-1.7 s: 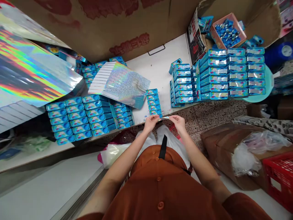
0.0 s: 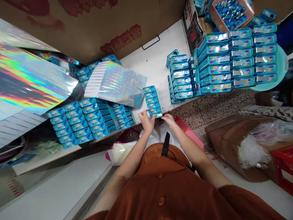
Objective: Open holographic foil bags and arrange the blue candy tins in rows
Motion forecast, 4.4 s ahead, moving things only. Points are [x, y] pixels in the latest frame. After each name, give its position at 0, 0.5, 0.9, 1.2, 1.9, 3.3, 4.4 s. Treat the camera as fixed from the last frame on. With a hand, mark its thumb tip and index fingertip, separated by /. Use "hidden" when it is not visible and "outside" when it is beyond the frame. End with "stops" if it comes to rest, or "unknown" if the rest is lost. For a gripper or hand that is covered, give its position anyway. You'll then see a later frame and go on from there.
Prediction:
holographic sticker sheet: [117, 84] [117, 84] [116, 84] [85, 76] [82, 164] [70, 159] [52, 132]
left hand: [155, 115]/[149, 110] [127, 103]/[115, 104] [106, 92]/[92, 95] [105, 109]/[58, 103] [32, 188]/[43, 175] [35, 166]/[60, 159] [141, 116]/[142, 112]
right hand: [160, 117]/[164, 117] [174, 116]/[175, 117] [171, 120]/[171, 121] [156, 116]/[156, 108] [57, 179]/[58, 176] [54, 165]/[43, 167] [153, 119]/[156, 118]

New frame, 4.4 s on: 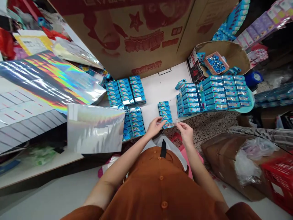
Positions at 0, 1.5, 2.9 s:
right hand: [177, 124]/[177, 124] [174, 119]/[175, 119] [175, 117]/[176, 118]

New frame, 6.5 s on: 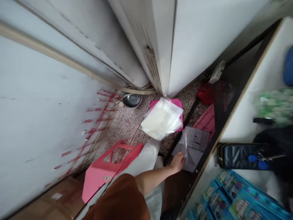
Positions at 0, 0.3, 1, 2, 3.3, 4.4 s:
holographic sticker sheet: [190, 149] [185, 173] hidden hidden hidden hidden
left hand: [185, 159]/[184, 161] [183, 219]/outside unknown

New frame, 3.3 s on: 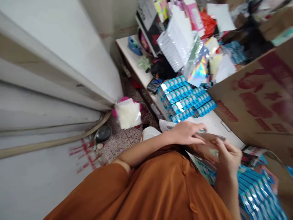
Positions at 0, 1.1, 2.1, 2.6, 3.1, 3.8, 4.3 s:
holographic sticker sheet: [200, 143] [193, 138] [186, 137] [186, 136] [196, 141] [175, 98] [175, 91]
holographic sticker strip: hidden hidden hidden hidden hidden [216, 142] [205, 152]
left hand: [206, 145]/[206, 134] [201, 129]/[194, 124] [213, 136]/[206, 132] [212, 134]/[204, 135] [217, 142]/[206, 146] [199, 78]/[190, 80] [206, 125]/[208, 124]
right hand: [213, 140]/[212, 142] [244, 157]/[240, 155] [215, 140]/[211, 137] [216, 141]/[219, 135] [210, 148]/[221, 145] [225, 149]/[223, 149] [210, 158]/[207, 159]

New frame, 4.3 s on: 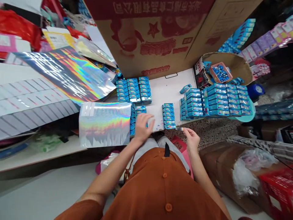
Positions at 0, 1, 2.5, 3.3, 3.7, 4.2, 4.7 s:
holographic sticker sheet: [105, 124] [105, 124] [105, 124] [105, 124] [105, 124] [105, 124] [113, 125]
holographic sticker strip: [179, 128] [172, 119] [171, 119] stops
left hand: [154, 121]/[154, 117] [172, 116]/[172, 117] [171, 116]/[171, 117] [170, 117]/[168, 115] [170, 117]/[166, 115] [158, 117]/[156, 114] [93, 108]/[83, 108]
right hand: [185, 129]/[185, 129] [178, 116]/[179, 117] [175, 116]/[176, 117] [174, 117]/[175, 118] [174, 117]/[174, 118] [180, 117]/[179, 118] [175, 122]/[174, 121]

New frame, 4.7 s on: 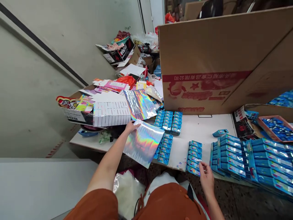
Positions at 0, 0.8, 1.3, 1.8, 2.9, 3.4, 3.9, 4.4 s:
holographic sticker sheet: [143, 142] [146, 150] [150, 162] [153, 166] [155, 169] [154, 167] [149, 144] [145, 131]
holographic sticker strip: hidden hidden hidden hidden hidden hidden [171, 163] [199, 161]
left hand: [139, 125]/[134, 122] [143, 132]/[138, 134] [147, 153]/[144, 156] [152, 159]/[150, 157] [158, 161]/[160, 156] [155, 157]/[158, 153] unknown
right hand: [200, 165]/[200, 164] [171, 154]/[173, 147] [163, 161]/[163, 150] [162, 164]/[163, 165] [162, 166]/[160, 158] [162, 167]/[158, 165] [179, 171]/[177, 169] [207, 169]/[206, 167]

